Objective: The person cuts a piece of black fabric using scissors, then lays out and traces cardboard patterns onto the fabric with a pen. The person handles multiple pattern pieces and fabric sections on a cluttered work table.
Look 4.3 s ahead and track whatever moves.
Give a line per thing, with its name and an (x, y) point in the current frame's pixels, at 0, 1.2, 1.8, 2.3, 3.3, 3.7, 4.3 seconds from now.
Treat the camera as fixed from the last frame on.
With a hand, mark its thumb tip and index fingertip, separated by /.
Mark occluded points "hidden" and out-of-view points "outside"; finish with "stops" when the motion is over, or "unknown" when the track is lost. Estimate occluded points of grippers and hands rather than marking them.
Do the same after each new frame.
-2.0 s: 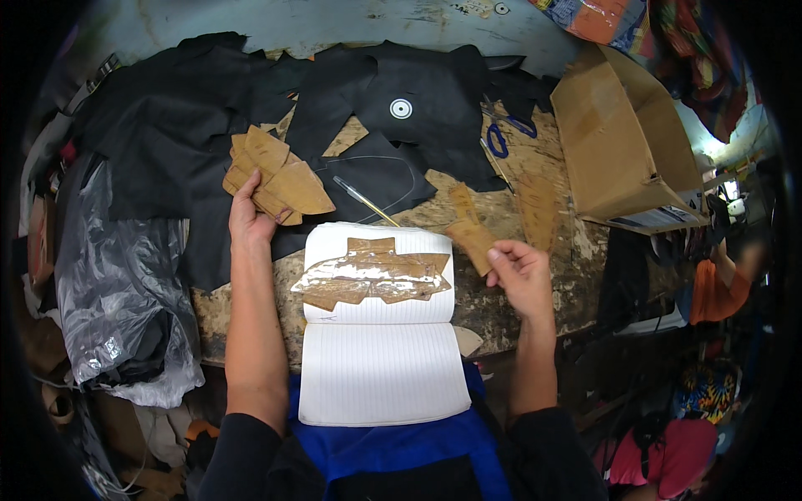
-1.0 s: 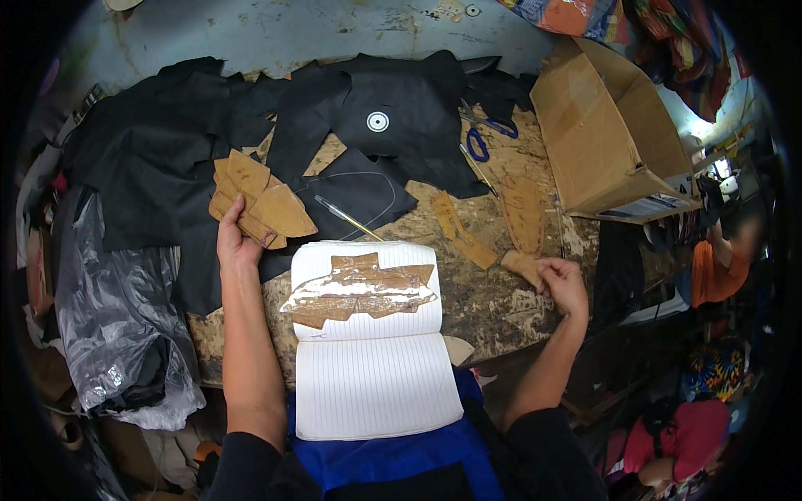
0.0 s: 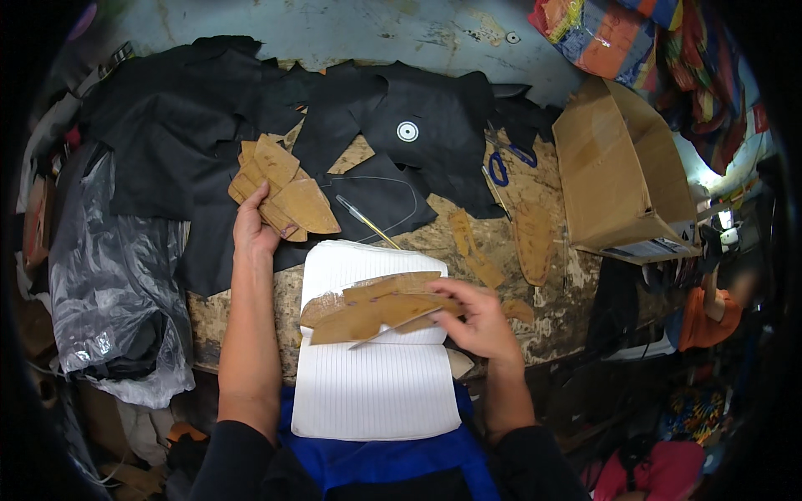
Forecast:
stack of cardboard patterns: (282, 188) (282, 188) (281, 189) (276, 170) (310, 181) (291, 175) (297, 180)
wing-shaped cardboard pattern: (382, 293) (454, 174) stops
long curved cardboard pattern: (372, 317) (422, 201) (465, 168) stops
straight cardboard strip: (399, 326) (406, 326) (406, 326) (417, 285) (483, 189) stops
wing-shaped cardboard pattern: hidden hidden hidden hidden (346, 178) (409, 173) (365, 319)
left hand: (266, 183)/(268, 174) (265, 182)/(266, 173) (263, 182)/(265, 173) (252, 175)/(269, 156) (325, 207)/(337, 178) (302, 193)/(326, 168) (216, 206)/(280, 153)
right hand: (434, 313)/(430, 284) (473, 224)/(475, 219) (486, 308)/(488, 291) (447, 304)/(450, 294) (377, 207)/(388, 179) (459, 213)/(462, 191) (343, 246)/(358, 218)

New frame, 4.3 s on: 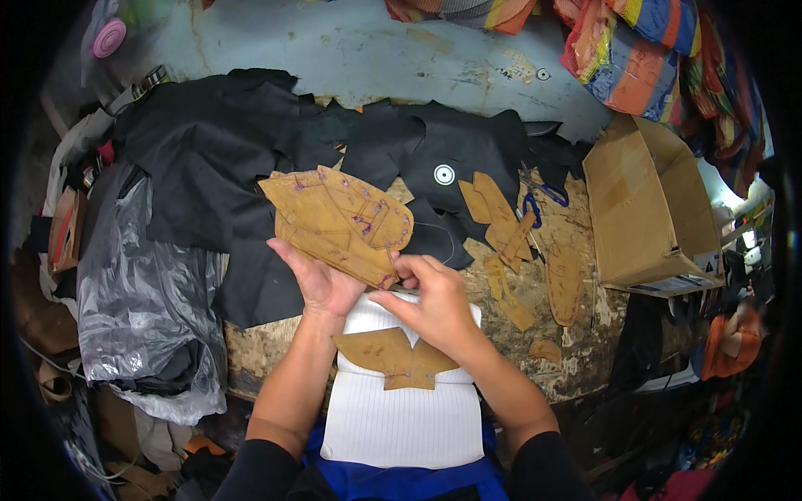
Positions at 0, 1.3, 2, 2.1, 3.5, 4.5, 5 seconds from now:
orange-covered lined notebook: (403, 391) (403, 391) (403, 391) (403, 391) (403, 391) (424, 387) (416, 379)
stack of cardboard patterns: (338, 223) (343, 218) (343, 223) (343, 220) (350, 217) (433, 354) (415, 336)
pointed cardboard pattern: hidden (316, 211) (332, 242) (337, 245) (377, 372) hidden hidden
narrow purple-edged cardboard pattern: (358, 205) hidden (356, 216) (355, 215) (417, 358) hidden hidden
left hand: (258, 244)/(322, 195) (278, 246)/(343, 201) (268, 251)/(340, 204) (267, 250)/(339, 204) (269, 237)/(343, 198) (388, 345)/(413, 300) (325, 408)/(323, 357)
right hand: (384, 290)/(398, 264) (360, 258)/(373, 236) (394, 286)/(405, 262) (398, 286)/(406, 264) (467, 360)/(470, 352) (473, 428)/(468, 394) (466, 406)/(459, 388)

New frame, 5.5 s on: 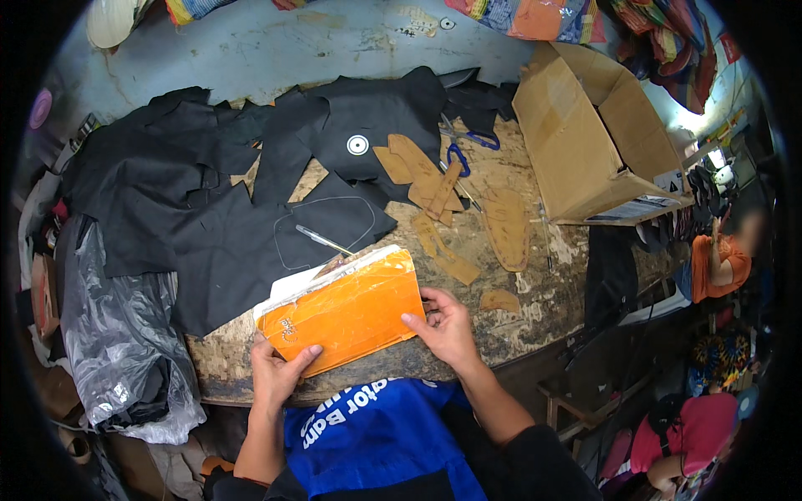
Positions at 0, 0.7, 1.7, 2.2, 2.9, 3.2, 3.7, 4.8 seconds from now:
orange-covered lined notebook: (341, 313) (324, 320) (326, 329) (326, 333) (326, 339) (323, 338) (325, 337) (331, 336)
long curved cardboard pattern: (422, 169) (422, 169) (422, 169) (422, 169) (495, 151) (515, 217) stops
straight cardboard strip: (445, 188) (445, 188) (445, 188) (445, 188) (534, 165) (561, 223) (478, 272) (485, 233)
rounded cardboard shoe-front pattern: (506, 228) (508, 222) (531, 198) (515, 239) stops
bent slotted cardboard pattern: (442, 252) (442, 252) (442, 252) (442, 252) (442, 252) (442, 252) (448, 253) (471, 263)
left hand: (312, 349)/(297, 329) (287, 364)/(268, 330) (275, 368)/(263, 374) (267, 368)/(261, 378) (264, 370)/(259, 379) (263, 368)/(257, 377) (264, 369)/(260, 379) (269, 375)/(268, 378)
right hand: (403, 317)/(415, 296) (489, 254)/(508, 251) (544, 233)/(542, 228) (455, 208)/(471, 210) (516, 191)/(527, 180) (551, 243)/(558, 233) (456, 281)/(468, 269) (468, 266)/(484, 265)

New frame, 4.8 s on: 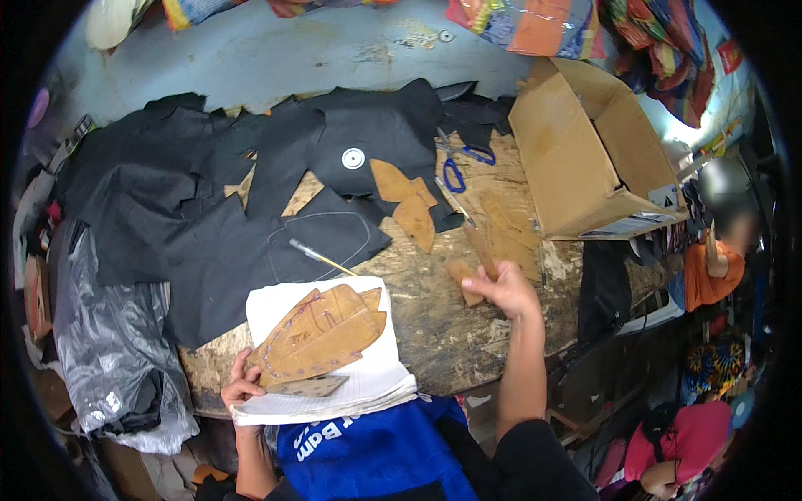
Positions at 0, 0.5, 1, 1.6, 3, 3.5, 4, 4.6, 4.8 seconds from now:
orange-covered lined notebook: (325, 351) (333, 357) (331, 375) (339, 376) (341, 377) (338, 375) (328, 342) (326, 335) (349, 362)
straight cardboard strip: (480, 250) (446, 234) stops
angular purple-marked cardboard pattern: hidden hidden (330, 344) (328, 340) (329, 342) (387, 290) (494, 252) (489, 274) (489, 274)
bent slotted cardboard pattern: hidden hidden (316, 344) (326, 345) (338, 384) (338, 384) hidden hidden hidden
left hand: (262, 389)/(261, 392) (287, 409)/(270, 402) (295, 412)/(269, 391) (307, 431)/(294, 425) (303, 429)/(291, 420) (299, 426)/(286, 418) (280, 383)/(266, 369) (297, 356)/(288, 328) (314, 390)/(301, 372)
right hand: (462, 282)/(478, 281) (380, 302)/(383, 284) (425, 407)/(425, 392) (369, 343)/(370, 313) (372, 317)/(378, 314) (441, 277)/(441, 274) (531, 259)/(530, 254) (372, 337)/(389, 273) (395, 366)/(390, 287)

